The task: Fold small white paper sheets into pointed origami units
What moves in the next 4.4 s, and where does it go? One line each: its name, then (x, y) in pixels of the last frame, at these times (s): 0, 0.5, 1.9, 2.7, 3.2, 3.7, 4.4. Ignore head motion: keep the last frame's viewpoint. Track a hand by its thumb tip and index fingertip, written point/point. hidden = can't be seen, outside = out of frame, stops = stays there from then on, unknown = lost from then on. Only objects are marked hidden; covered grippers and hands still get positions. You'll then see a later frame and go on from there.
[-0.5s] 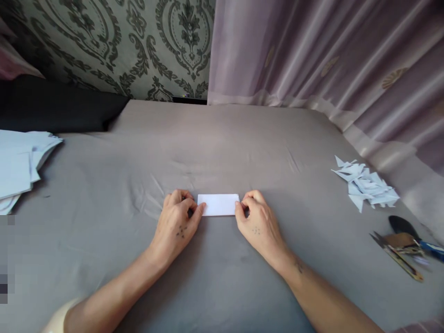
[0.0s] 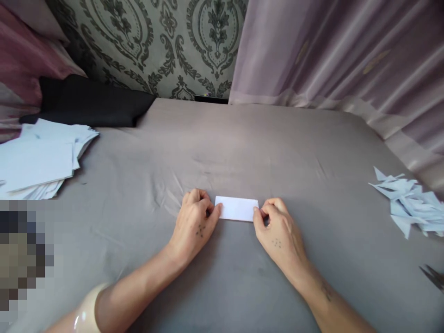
small white paper sheet: (237, 209) (238, 209) (231, 208) (229, 208) (235, 212) (240, 212) (241, 218)
left hand: (218, 205)/(214, 217) (220, 206)/(212, 217) (222, 211)/(224, 205) (213, 214)/(224, 211) (215, 217)/(224, 218) (214, 217)/(224, 215) (252, 210)/(248, 208)
right hand: (258, 210)/(262, 221) (259, 209)/(261, 220) (242, 216)/(239, 216) (236, 221)/(239, 207) (255, 228)/(248, 217) (271, 226)/(265, 221) (256, 222)/(260, 205)

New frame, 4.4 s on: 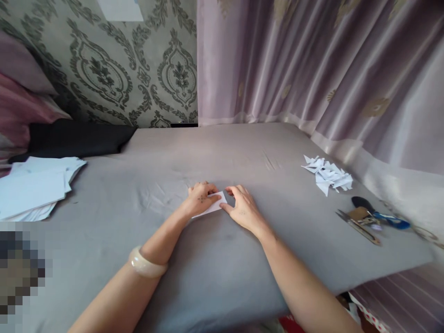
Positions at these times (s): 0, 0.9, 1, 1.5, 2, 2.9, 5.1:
small white paper sheet: (212, 204) (220, 207) (220, 207) (221, 206) (222, 207) (221, 207) (211, 205)
left hand: (219, 196)/(218, 197) (226, 198)/(226, 206) (227, 199)/(227, 206) (226, 196)/(227, 205) (229, 197)/(228, 205) (227, 197)/(225, 203) (223, 213)/(219, 216)
right hand: (223, 204)/(224, 191) (232, 199)/(230, 202) (233, 199)/(231, 203) (229, 197)/(233, 204) (231, 200)/(233, 204) (230, 201)/(230, 203) outside

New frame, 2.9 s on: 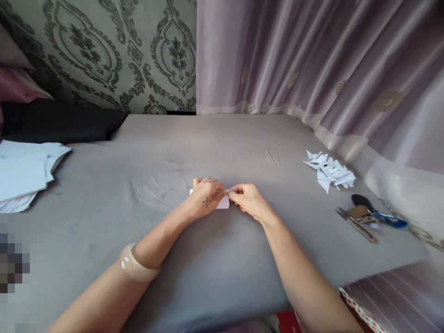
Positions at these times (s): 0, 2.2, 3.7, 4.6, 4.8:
small white paper sheet: (219, 202) (209, 199) (205, 202) stops
left hand: (226, 192)/(224, 198) (221, 208)/(216, 210) (198, 204)/(196, 214) stops
right hand: (228, 196)/(228, 198) outside (213, 202)/(216, 212) stops

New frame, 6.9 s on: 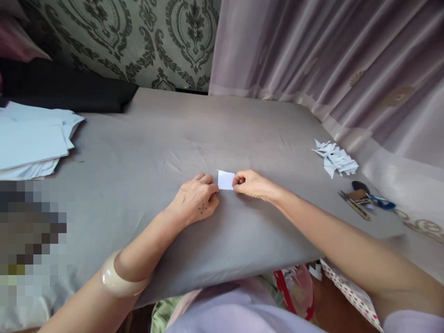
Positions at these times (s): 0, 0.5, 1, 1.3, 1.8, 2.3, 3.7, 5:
small white paper sheet: (226, 180) (228, 181) (216, 165) (216, 166) (215, 169) (212, 173) (216, 177) (217, 185)
left hand: (212, 195)/(217, 195) (220, 189)/(220, 186) (223, 168)/(223, 166) (223, 170)/(221, 170) (227, 177)/(223, 181) (228, 181)/(221, 185) (231, 186)/(224, 190) (230, 188)/(225, 190)
right hand: (238, 191)/(235, 188) (235, 180)/(235, 178) (251, 150)/(237, 163) (227, 174)/(227, 177) (229, 180)/(227, 182) (229, 182)/(225, 184) (233, 185)/(227, 186) (234, 187)/(231, 193)

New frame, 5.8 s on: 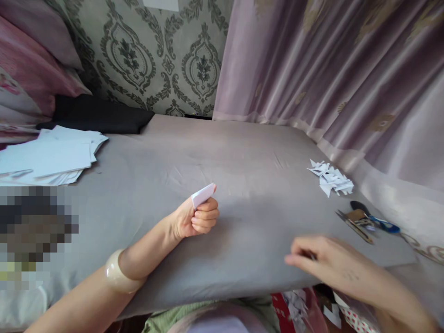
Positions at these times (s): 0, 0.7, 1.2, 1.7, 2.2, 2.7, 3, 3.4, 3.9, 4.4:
small white paper sheet: (203, 195) (219, 185) (223, 178) stops
left hand: (217, 187)/(197, 209) (213, 173)/(217, 183) (221, 173)/(217, 170) (215, 188)/(222, 183) (218, 181)/(218, 185) (216, 179)/(215, 182) (216, 179)/(215, 182) (215, 180)/(215, 180) (213, 179)/(218, 182) (210, 194)/(214, 200)

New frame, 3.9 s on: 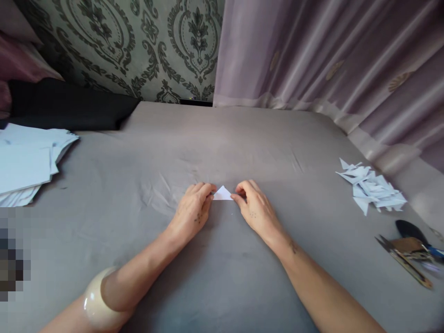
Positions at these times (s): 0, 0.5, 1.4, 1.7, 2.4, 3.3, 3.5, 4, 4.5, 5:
small white paper sheet: (223, 194) (222, 194) (229, 199) (229, 195) (221, 191) (228, 199) (225, 198) (223, 188) (225, 189) (233, 197)
left hand: (210, 195)/(217, 198) (206, 215)/(211, 221) (218, 204)/(221, 203) (218, 202)/(219, 203) (220, 200)/(217, 181) (230, 207)/(231, 195) (224, 197)/(229, 194) (215, 188)/(215, 181) (220, 199)/(215, 173) (232, 209)/(230, 185)
right hand: (235, 195)/(235, 194) (228, 213)/(219, 200) (245, 201)/(235, 191) (235, 204)/(230, 194) (235, 208)/(227, 205) (229, 206)/(227, 202) (228, 208)/(227, 208) (236, 198)/(239, 199) (237, 201)/(237, 184) (232, 201)/(231, 192)

